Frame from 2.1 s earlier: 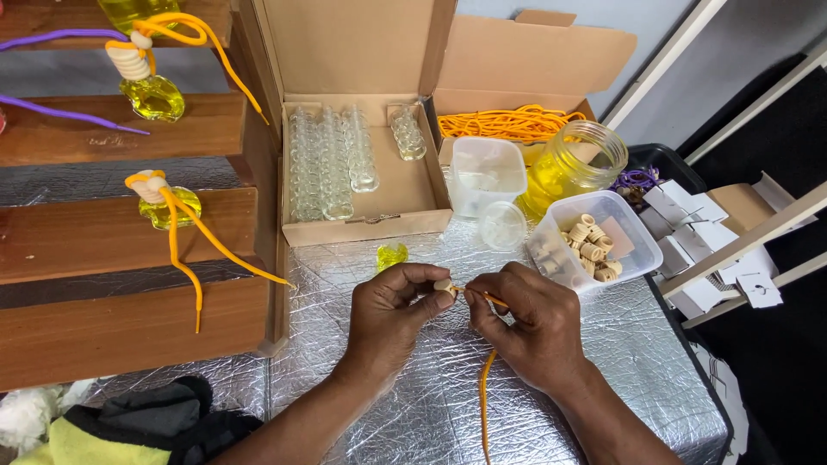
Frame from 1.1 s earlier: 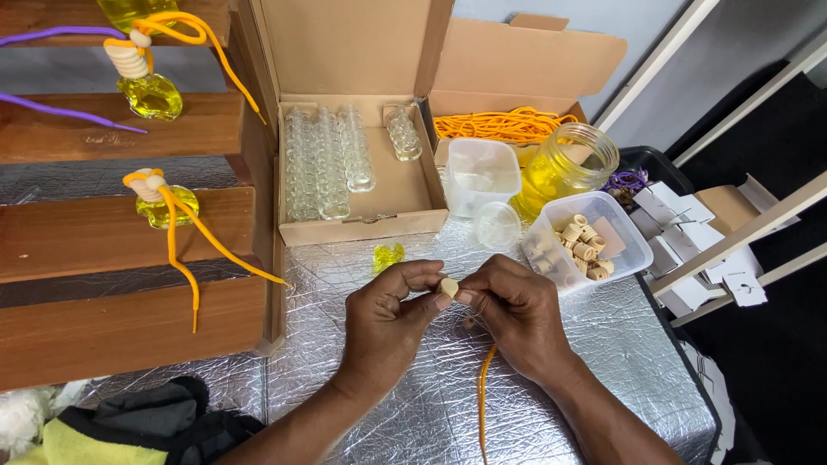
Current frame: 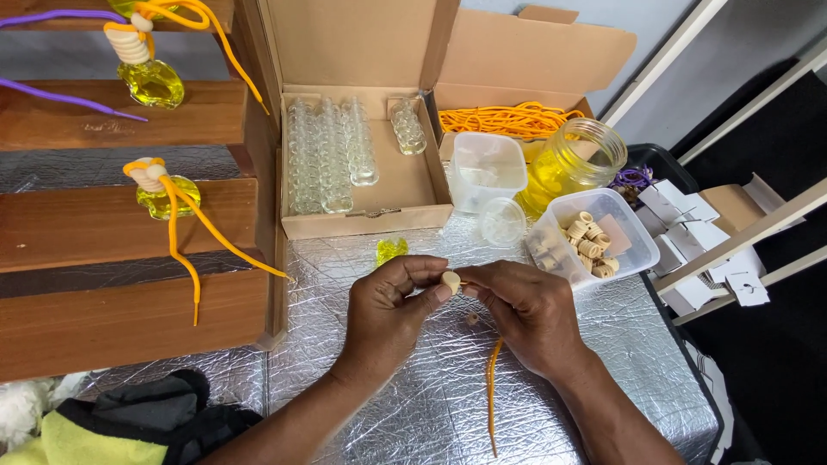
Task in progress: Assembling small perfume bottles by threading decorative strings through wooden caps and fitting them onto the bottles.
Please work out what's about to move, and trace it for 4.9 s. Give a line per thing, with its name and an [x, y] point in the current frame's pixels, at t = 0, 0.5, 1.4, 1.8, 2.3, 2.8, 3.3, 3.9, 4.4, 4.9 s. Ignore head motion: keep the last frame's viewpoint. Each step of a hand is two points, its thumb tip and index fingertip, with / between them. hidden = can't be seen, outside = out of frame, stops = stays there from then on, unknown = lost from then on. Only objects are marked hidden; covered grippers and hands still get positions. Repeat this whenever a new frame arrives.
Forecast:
ribbed wooden cap: [450, 280] [448, 281] [453, 281] [452, 282] [448, 280] [450, 283] [451, 283] [457, 290] [459, 293] [509, 263]
orange string: [495, 351] [493, 352] [490, 347] [490, 348] [488, 348] [487, 348] [489, 344] [489, 344] [489, 352] [514, 327]
left hand: [451, 292]/[446, 265] [446, 290]/[444, 262] [449, 292]/[449, 266] [448, 291]/[448, 265] [445, 284]/[447, 265] [447, 288]/[447, 267] [451, 293]/[448, 267] [443, 287]/[448, 279] [438, 286]/[443, 293] [419, 270]/[423, 271]
right hand: [464, 288]/[454, 271] [466, 284]/[458, 282] [468, 283]/[460, 286] [467, 286]/[458, 288] [467, 286]/[460, 276] [466, 288]/[465, 287] [466, 286]/[460, 288] [462, 305]/[455, 283] [455, 312]/[450, 290] [501, 273]/[499, 264]

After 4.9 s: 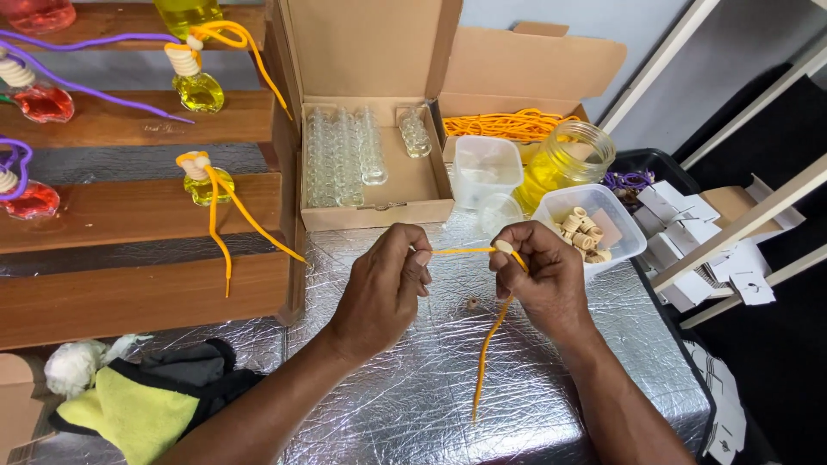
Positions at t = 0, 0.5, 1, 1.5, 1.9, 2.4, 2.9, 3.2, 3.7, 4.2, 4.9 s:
ribbed wooden cap: [503, 248] [529, 222] [438, 224] [473, 197] [478, 187] [457, 199] [442, 200] [464, 176] [487, 154] [500, 144] hidden
orange string: [507, 304] [550, 301] [511, 285] [500, 204] [495, 190] [480, 198] [466, 199] [475, 227] [479, 225] [488, 225] [453, 224]
left hand: [420, 251]/[424, 253] [410, 240]/[411, 238] [421, 247]/[435, 256] [439, 266]/[457, 284] [447, 272]/[466, 284] [449, 277]/[471, 278] [457, 282]/[478, 284] [458, 287]/[472, 299] [454, 282]/[469, 296] [457, 283]/[466, 302] [394, 215]/[406, 240]
right hand: [495, 257]/[495, 250] [519, 230]/[521, 222] [446, 240]/[443, 227] [465, 209]/[469, 201] [469, 194]/[472, 194] [449, 209]/[448, 206] [437, 207]/[437, 206] [458, 177]/[456, 178] [479, 153]/[480, 152] [500, 144]/[495, 147] [512, 224]/[499, 231]

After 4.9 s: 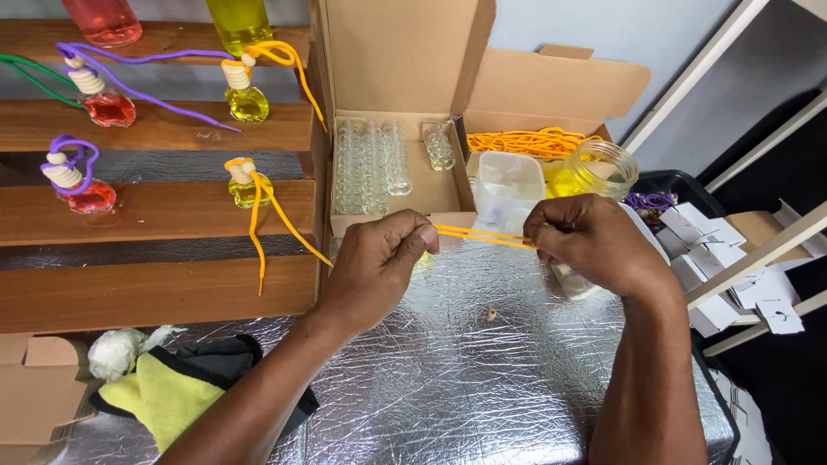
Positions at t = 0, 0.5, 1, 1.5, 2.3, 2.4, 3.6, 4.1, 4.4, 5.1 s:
ribbed wooden cap: hidden hidden [451, 309] [480, 283] [444, 291] [456, 301] [457, 298] [482, 297] [497, 301] [501, 288]
orange string: [481, 235] [482, 274] [475, 286] [446, 229] [465, 279] [473, 275] [476, 286] [431, 228] [440, 222] [471, 223]
left hand: [425, 224]/[435, 248] [451, 254]/[458, 282] [460, 271]/[466, 300] [441, 238]/[435, 227] [433, 231]/[437, 218] [434, 232]/[436, 215] [422, 230]/[424, 209] [411, 223]/[419, 211] [411, 218]/[415, 205] [422, 230]/[422, 220]
right hand: [537, 238]/[525, 245] [506, 287]/[482, 283] [474, 259]/[441, 245] [461, 232]/[454, 230] [436, 236]/[432, 222] [441, 230]/[438, 217] [445, 233]/[441, 226] [449, 234]/[443, 234] [466, 232]/[458, 234] [431, 235]/[424, 226]

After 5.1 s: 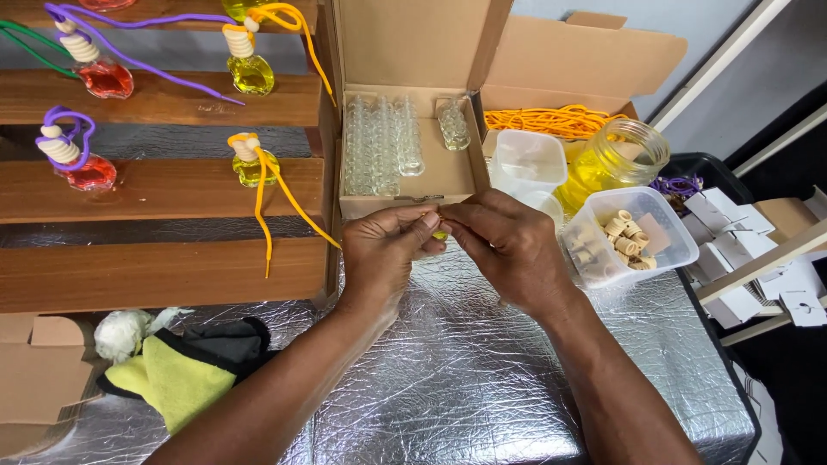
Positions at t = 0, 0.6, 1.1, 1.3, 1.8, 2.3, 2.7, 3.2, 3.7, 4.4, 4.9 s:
ribbed wooden cap: [519, 278] [525, 265] [522, 269] [530, 265] [507, 280] [503, 277] [501, 278] [498, 278] [495, 278] [487, 273] [480, 269]
orange string: [489, 208] [522, 209] [528, 202] [525, 204] [499, 222] [494, 226] [489, 229] [487, 226] [484, 228] [456, 225] [433, 222]
small wooden bead: [504, 302] [504, 302] [480, 269] [471, 255] [446, 221] [442, 219] [445, 220] [445, 221] [447, 222] hidden hidden
left hand: [435, 215]/[435, 204] [468, 258]/[470, 240] [484, 310]/[504, 312] [477, 275]/[501, 271] [438, 221]/[443, 208] [433, 219]/[438, 208] [440, 221]/[441, 210] [444, 222]/[441, 211] [440, 217]/[434, 212] [444, 213]/[440, 225] [365, 168]/[380, 176]
right hand: [446, 221]/[439, 212] [494, 202]/[491, 199] [501, 194]/[499, 193] [501, 198]/[495, 195] [475, 216]/[471, 211] [469, 221]/[465, 215] [467, 225]/[463, 218] [460, 227]/[455, 221] [454, 234]/[455, 219] [448, 243]/[440, 230] [462, 236]/[459, 236]

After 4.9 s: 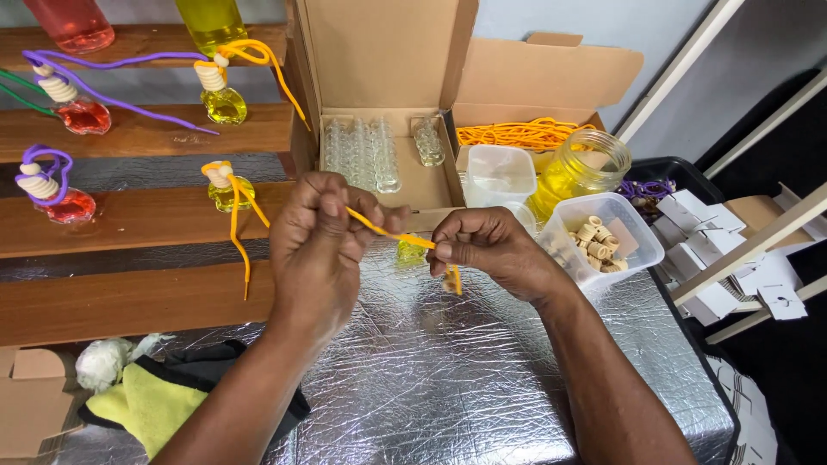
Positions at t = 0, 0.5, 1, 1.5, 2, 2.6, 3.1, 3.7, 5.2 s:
ribbed wooden cap: [451, 280] [444, 267] [437, 254] hidden hidden hidden hidden [433, 252] [437, 223]
orange string: [401, 238] [380, 255] [366, 262] [438, 278] [432, 279] [436, 278] [436, 265] [435, 274] [397, 234]
left hand: [328, 190]/[345, 197] [239, 187]/[253, 191] [326, 186]/[336, 184] [441, 253]/[448, 234] [430, 248]/[441, 232] [442, 255]/[441, 232] [434, 249]/[426, 208] [433, 252]/[413, 199] [408, 233]/[417, 221]
right hand: [432, 250]/[430, 250] [448, 261]/[440, 266] [441, 247]/[428, 248] [447, 242]/[433, 233] [440, 243]/[428, 236] [445, 230]/[423, 233] [447, 218]/[427, 227] [438, 242]/[431, 233] [429, 235]/[434, 206]

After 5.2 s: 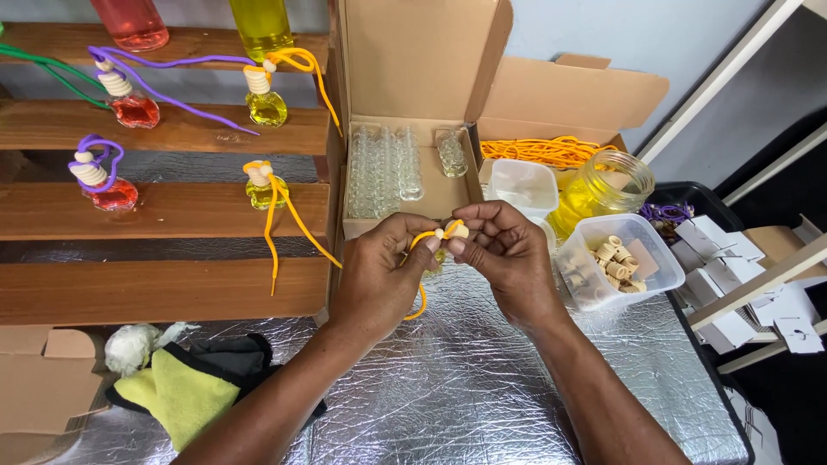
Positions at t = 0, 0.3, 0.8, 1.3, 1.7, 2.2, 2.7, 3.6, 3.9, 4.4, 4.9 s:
ribbed wooden cap: [459, 231] [455, 236] [460, 243] [457, 252] [453, 256] [456, 251] [466, 259] [459, 263] [459, 262] [468, 244] [463, 235]
orange string: [420, 240] [418, 241] [422, 239] [437, 249] [425, 245] [442, 245] [450, 250] [429, 256] stops
small wooden bead: [439, 234] [440, 237] [442, 242] hidden hidden hidden [440, 252] [442, 263] [444, 260] [465, 237] [463, 230]
left hand: [432, 240]/[442, 228] [427, 241]/[434, 240] [424, 241]/[432, 233] [433, 252]/[440, 244] [426, 244]/[436, 240] [426, 243]/[433, 245] [424, 246]/[435, 251] [414, 237]/[423, 256] [413, 236]/[424, 257] [402, 226]/[420, 235] [421, 266]/[425, 244]
right hand: [451, 242]/[457, 214] [447, 248]/[453, 213] [453, 254]/[453, 223] [453, 267]/[452, 241] [449, 272]/[445, 237] [450, 264]/[439, 237] [442, 267]/[438, 240] [442, 282]/[436, 255] [444, 279]/[435, 254] [462, 249]/[452, 241] [455, 243]/[455, 231]

